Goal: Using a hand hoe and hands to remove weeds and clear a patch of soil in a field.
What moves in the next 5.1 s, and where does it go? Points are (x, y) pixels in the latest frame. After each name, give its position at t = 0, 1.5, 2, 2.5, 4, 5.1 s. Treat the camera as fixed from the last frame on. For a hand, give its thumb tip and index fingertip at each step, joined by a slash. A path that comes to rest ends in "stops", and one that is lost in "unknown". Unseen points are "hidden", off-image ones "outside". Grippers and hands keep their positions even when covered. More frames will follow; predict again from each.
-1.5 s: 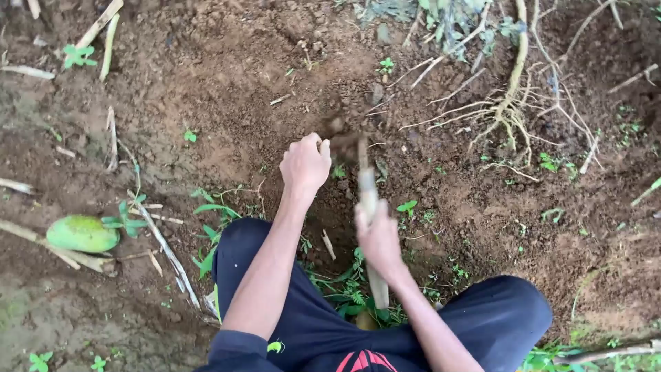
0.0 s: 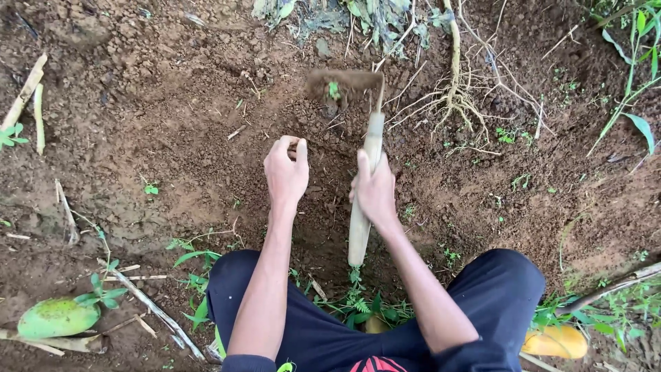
hand hoe with wooden handle: (372, 147) (460, 179) (431, 197) (374, 193) (368, 187) (370, 66)
dry stalk with branching roots: (453, 88) (377, 79) (320, 116) (185, 129) hidden hidden
bunch of long green and dry stalks: hidden (189, 4) (189, 4) (189, 4) (284, 95) hidden
left hand: (303, 143)/(303, 146) (382, 89)/(347, 80) (309, 134)/(304, 122) (195, 148)/(166, 137) (297, 138)/(268, 96) outside
right hand: (361, 152)/(357, 162) (452, 182)/(440, 193) (422, 203)/(421, 213) (358, 194)/(376, 201) (357, 188)/(352, 198) (346, 61)/(346, 77)

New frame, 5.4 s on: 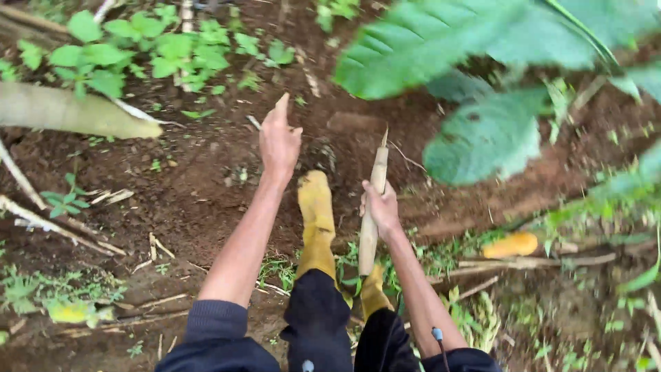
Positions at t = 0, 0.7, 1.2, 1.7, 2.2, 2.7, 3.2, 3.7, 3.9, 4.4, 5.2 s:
hand hoe with wooden handle: (378, 179) (409, 270) (417, 285) (426, 278) (438, 285) (458, 281) (519, 225) (509, 139) (501, 166) (496, 128) (513, 136)
small weed with oval leaves: hidden hidden hidden hidden hidden (475, 90) (475, 90) (475, 90) (483, 118) (467, 116) (465, 145)
left hand: (301, 134)/(287, 96) (336, 203)/(340, 195) (351, 207)/(365, 201) (337, 231)/(339, 228) (316, 259)/(318, 253) (304, 264)/(305, 266) (440, 188)/(439, 187) (461, 102)/(465, 86) (461, 116)/(460, 111) (450, 120)/(452, 118) (442, 177)/(440, 175)
right hand: (366, 183)/(368, 188) (398, 266)/(394, 272) (402, 282)/(400, 288) (412, 275)/(413, 282) (419, 279)/(421, 286) (443, 279)/(437, 284) (504, 223)/(501, 230) (498, 141)/(498, 148) (491, 169)/(491, 175) (485, 133)/(484, 140) (504, 135)/(500, 146)

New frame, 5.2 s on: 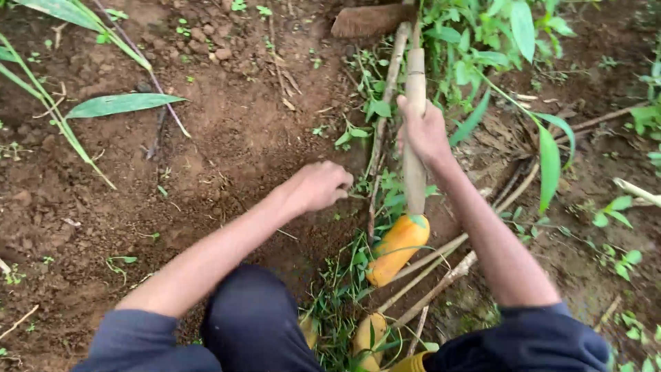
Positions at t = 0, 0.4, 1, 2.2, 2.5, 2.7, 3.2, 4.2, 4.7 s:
hand hoe with wooden handle: (415, 93) (425, 159) (423, 162) (495, 179) (511, 154) (496, 149) (445, 118) (416, 167) (412, 200)
long weathered stick: (386, 103) (386, 103) (412, 99) (360, 74) (405, 166) (388, 226) (392, 287) stops
left hand: (346, 194)/(341, 192) (385, 152)/(371, 158) (394, 161)/(387, 160) (354, 109)/(356, 90) (379, 189)/(387, 186) (379, 266)/(375, 257) (381, 203)/(371, 197) (366, 125)/(367, 122) (371, 126)/(376, 124)
right hand: (403, 97)/(403, 116) (414, 161)/(415, 174) (408, 168)/(409, 177) (476, 182)/(475, 193) (493, 154)/(487, 167) (479, 148)/(472, 158) (431, 119)/(427, 131) (403, 169)/(403, 179) (402, 204)/(400, 210)

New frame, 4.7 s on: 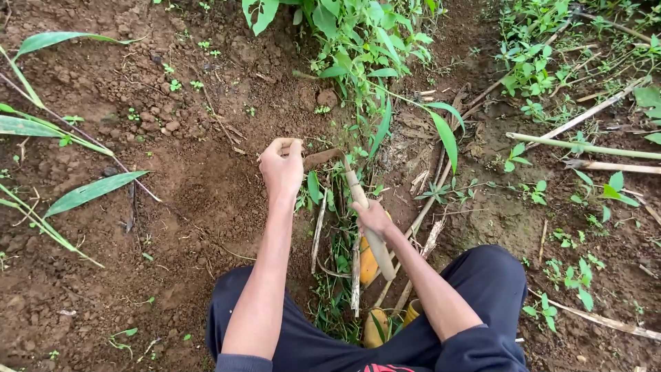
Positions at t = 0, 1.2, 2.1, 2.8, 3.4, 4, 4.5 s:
hand hoe with wooden handle: (360, 198) (354, 150) (356, 162) (385, 216) (365, 183) (369, 217) (371, 186)
left hand: (295, 146)/(299, 143) (330, 169)/(326, 173) (310, 158)/(311, 160) (330, 176)/(313, 162) (365, 242)/(350, 222) (325, 188)/(314, 190) (331, 189)/(328, 197)
right hand: (353, 204)/(355, 211) (344, 157)/(346, 167) (344, 167)/(344, 179) (372, 219)/(371, 230) (357, 182)/(359, 193) (363, 226)/(365, 232) (360, 184)/(358, 192)

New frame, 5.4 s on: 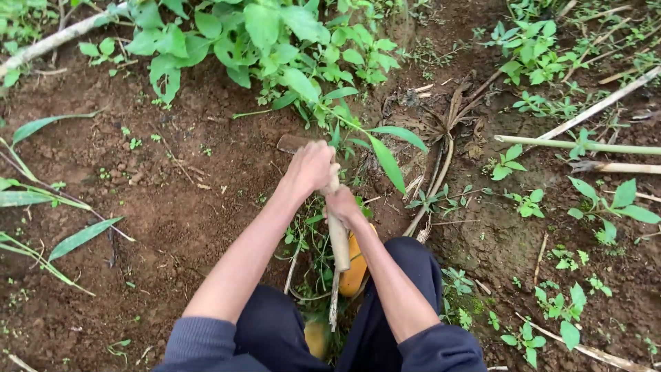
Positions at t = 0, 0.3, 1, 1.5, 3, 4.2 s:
hand hoe with wooden handle: (334, 188) (333, 187) (315, 125) (327, 152) (365, 176) (375, 171)
grass stem with long narrow leaves: (366, 131) (366, 131) (366, 131) (366, 131) (366, 131) (260, 58)
handful of thin green weeds: (328, 114) (328, 114) (271, 101) (267, 110) (301, 106) (275, 75)
left hand: (333, 168)/(327, 167) (295, 128)/(298, 106) (259, 122)/(262, 130) (258, 129)/(268, 134) (308, 146)/(312, 138) (266, 84)/(260, 78)
right hand: (323, 190)/(327, 193) (323, 192)/(330, 195) (303, 132)/(311, 138) (317, 162)/(326, 165) (352, 180)/(356, 188) (366, 174)/(363, 179)

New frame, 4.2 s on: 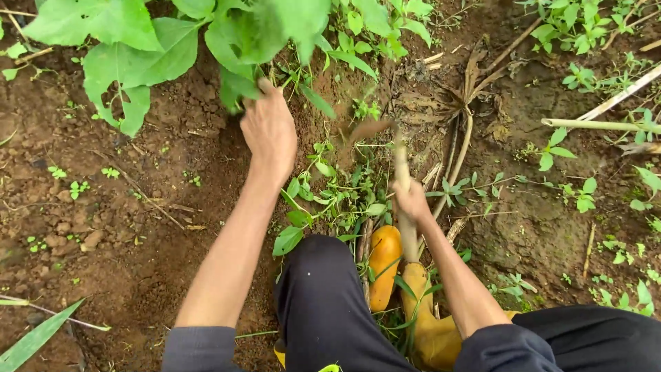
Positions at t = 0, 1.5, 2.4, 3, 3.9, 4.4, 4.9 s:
hand hoe with wooden handle: (403, 178) (385, 200) (365, 166) (350, 118) (353, 171) (322, 115) (345, 168)
grass stem with long narrow leaves: (299, 83) (211, 179) (224, 229) stops
handful of thin green weeds: (284, 77) (298, 92) (330, 133) (329, 205) hidden hidden hidden
bushy broad-leaved weed: (191, 41) (191, 41) (191, 41) (191, 41) (191, 41) (191, 41) outside
left hand: (275, 92)/(264, 82) (285, 97)/(276, 99) (322, 143)/(324, 160) (318, 166)/(309, 164) (340, 160)/(334, 148) (314, 146)/(311, 139) (243, 31)/outside
right hand: (392, 182)/(388, 187) (377, 209)/(380, 215) (356, 178)/(360, 182) (337, 131)/(343, 131) (340, 177)/(345, 176) (310, 133)/(315, 132) (338, 183)/(339, 180)

